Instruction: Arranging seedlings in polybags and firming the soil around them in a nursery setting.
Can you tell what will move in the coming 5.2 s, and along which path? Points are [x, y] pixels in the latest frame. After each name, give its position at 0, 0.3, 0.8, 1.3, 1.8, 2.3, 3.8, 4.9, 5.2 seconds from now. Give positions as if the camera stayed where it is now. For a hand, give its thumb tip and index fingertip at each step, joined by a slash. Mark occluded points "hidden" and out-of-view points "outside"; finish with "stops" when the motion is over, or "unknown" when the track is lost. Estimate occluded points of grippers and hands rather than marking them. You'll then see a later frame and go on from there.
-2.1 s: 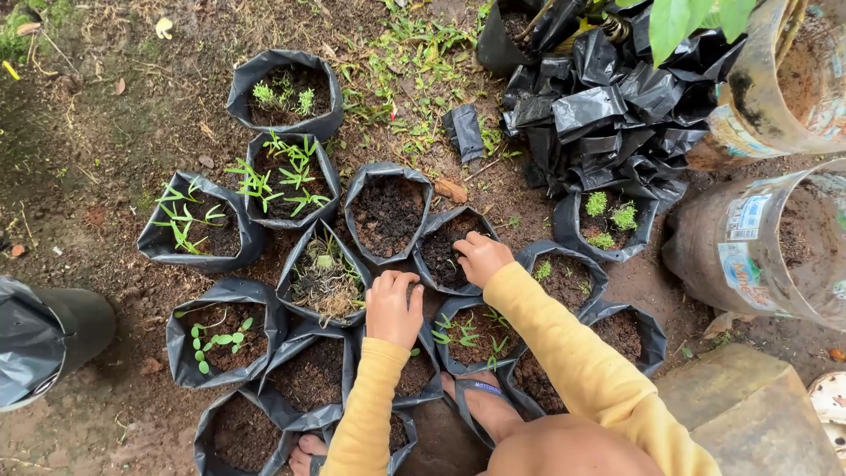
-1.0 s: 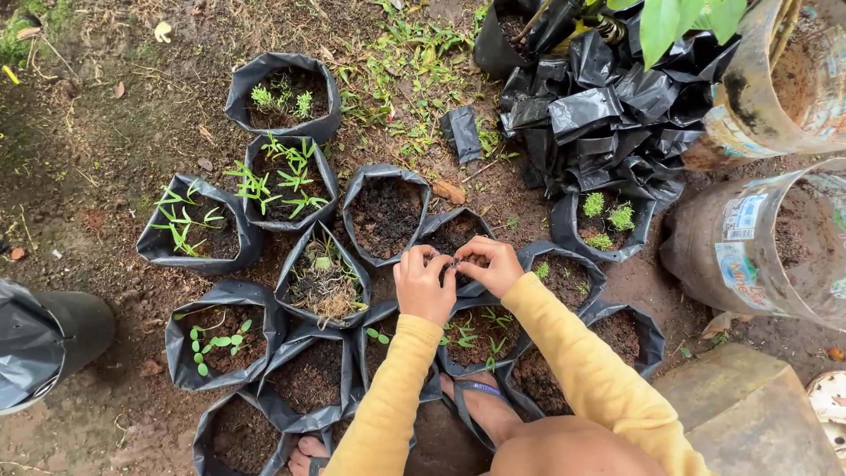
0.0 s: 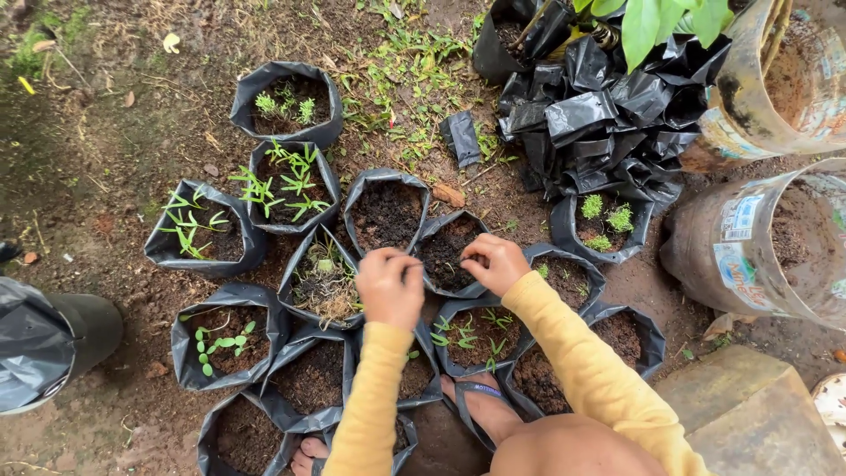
left hand: [417, 265]/[418, 268] [327, 288]/[319, 293] [330, 278]/[322, 278] [447, 291]/[445, 282] [470, 256]/[469, 249] [460, 266]/[461, 256] [447, 272]/[444, 244] [401, 245]/[406, 238] [401, 244]/[405, 237]
right hand: [465, 262]/[466, 259] [462, 269]/[462, 263] [461, 264]/[465, 261] [471, 252]/[473, 247] [477, 243]/[480, 242] [488, 235]/[489, 231] [507, 235]/[505, 227] [446, 248]/[437, 240] [453, 248]/[445, 242]

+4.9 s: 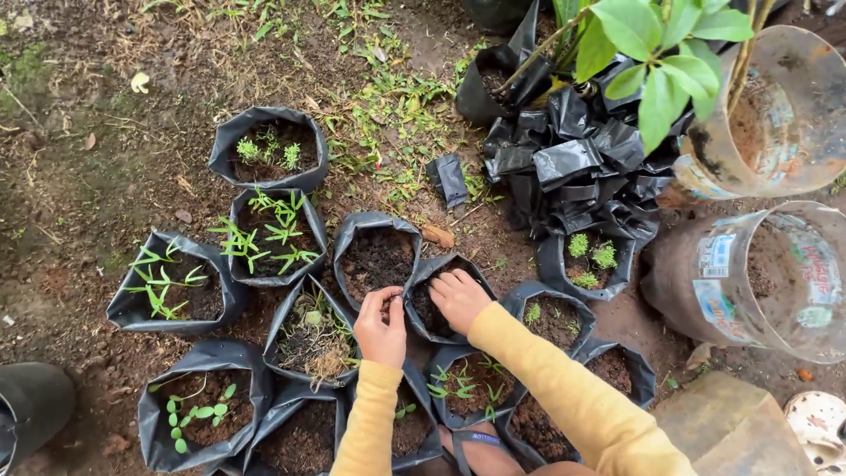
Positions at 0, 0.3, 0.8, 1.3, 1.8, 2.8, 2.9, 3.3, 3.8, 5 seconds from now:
left hand: [395, 299]/[400, 292] [395, 298]/[399, 291] [397, 300]/[401, 293] [403, 307]/[406, 298] [395, 310]/[401, 302] [457, 309]/[457, 307] [462, 308]/[459, 307] [381, 321]/[378, 322] [296, 348]/[296, 352] [370, 306]/[367, 305]
right hand: [438, 298]/[430, 289] [445, 296]/[437, 290] [430, 287]/[433, 279] [447, 309]/[451, 305] [436, 285]/[438, 283] [486, 315]/[475, 300] [486, 315]/[474, 300] [487, 309]/[478, 300] [460, 297]/[458, 292] [492, 307]/[503, 316]

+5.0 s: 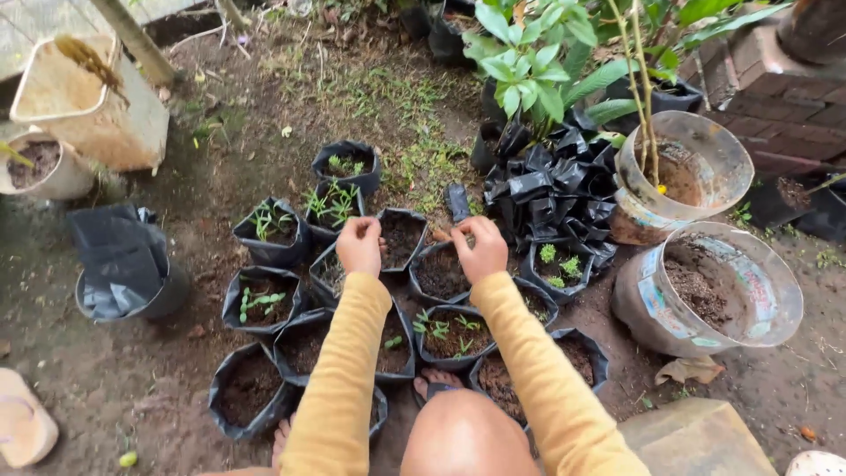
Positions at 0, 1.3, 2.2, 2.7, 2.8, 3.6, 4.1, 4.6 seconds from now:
left hand: [377, 223]/[376, 223] [399, 298]/[401, 294] [419, 385]/[420, 385] [411, 335]/[414, 331] [406, 337]/[410, 333] [424, 311]/[421, 303] [444, 311]/[443, 303] [368, 292]/[369, 290]
right hand: [451, 231]/[457, 236] [558, 309]/[543, 292] [474, 303]/[470, 290] [462, 278]/[461, 275] [459, 273]/[459, 270] [453, 286]/[454, 282] [448, 313]/[449, 309] [475, 317]/[469, 310]

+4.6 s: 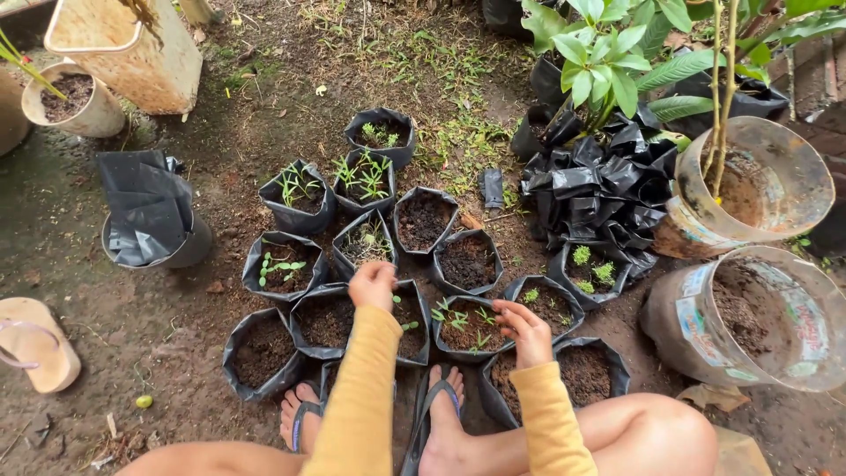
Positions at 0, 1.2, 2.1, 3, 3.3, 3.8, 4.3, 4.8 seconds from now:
black polybag of dark soil: [467, 263] [467, 263] [476, 255] [352, 448] [346, 447] [334, 412] [348, 399] [348, 399]
left hand: [393, 269]/[394, 267] [428, 256]/[424, 266] [443, 261]/[439, 261] outside outside [288, 455]/[291, 465] [171, 381]/[127, 387] [273, 387]/[275, 377]
right hand: [504, 311]/[499, 303] [506, 308]/[500, 301] [507, 253]/[516, 260] [397, 428]/[408, 424] [389, 437]/[394, 434] [362, 408]/[375, 403] [309, 355]/[317, 367] [342, 398]/[342, 386]

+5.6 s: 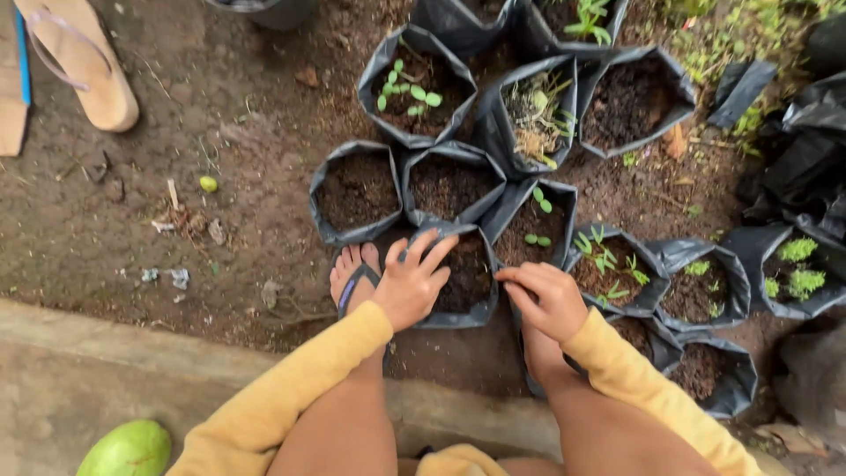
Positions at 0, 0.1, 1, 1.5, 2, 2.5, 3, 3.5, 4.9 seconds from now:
left hand: [440, 268]/[438, 275] [443, 263]/[438, 272] [456, 290]/[455, 286] [442, 285]/[439, 287] [432, 270]/[441, 262] [462, 274]/[467, 251] [463, 296]/[472, 292] [440, 280]/[446, 274] [411, 268]/[412, 274]
right hand: [508, 285]/[497, 276] [504, 284]/[492, 277] [464, 294]/[465, 288] [501, 273]/[504, 274] [556, 142]/[573, 151] [493, 268]/[497, 266] [495, 277]/[496, 276] [497, 276]/[500, 277] [485, 290]/[497, 291]

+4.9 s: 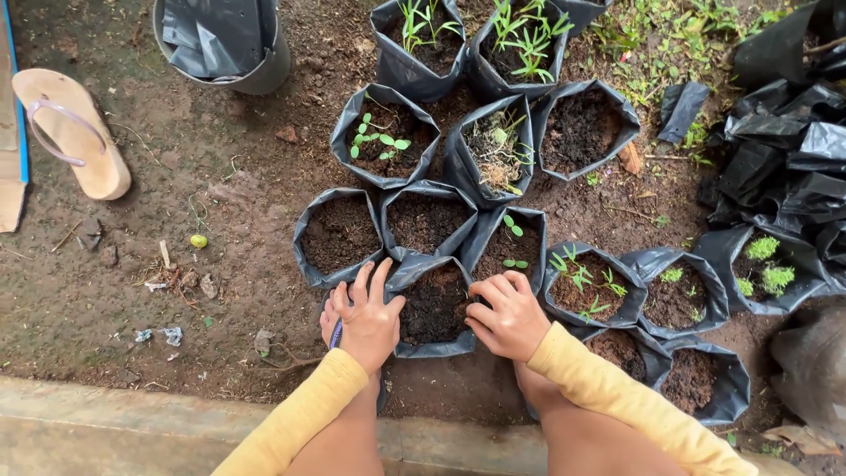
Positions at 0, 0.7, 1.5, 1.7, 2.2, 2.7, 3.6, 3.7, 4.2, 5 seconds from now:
left hand: [394, 299]/[396, 305] [397, 310]/[399, 307] [417, 313]/[412, 310] [402, 303]/[402, 306] [409, 310]/[406, 310] [434, 319]/[431, 316] [432, 318]/[433, 312] [431, 317]/[435, 310] [414, 315]/[416, 298] [422, 297]/[438, 289]
right hand: [462, 312]/[473, 313] [464, 309]/[466, 307] [455, 309]/[455, 307] [453, 303]/[452, 298] [460, 304]/[459, 302] [435, 322]/[436, 309] [441, 316]/[446, 318] [446, 309]/[451, 313] [527, 175]/[531, 184] [494, 264]/[501, 269]

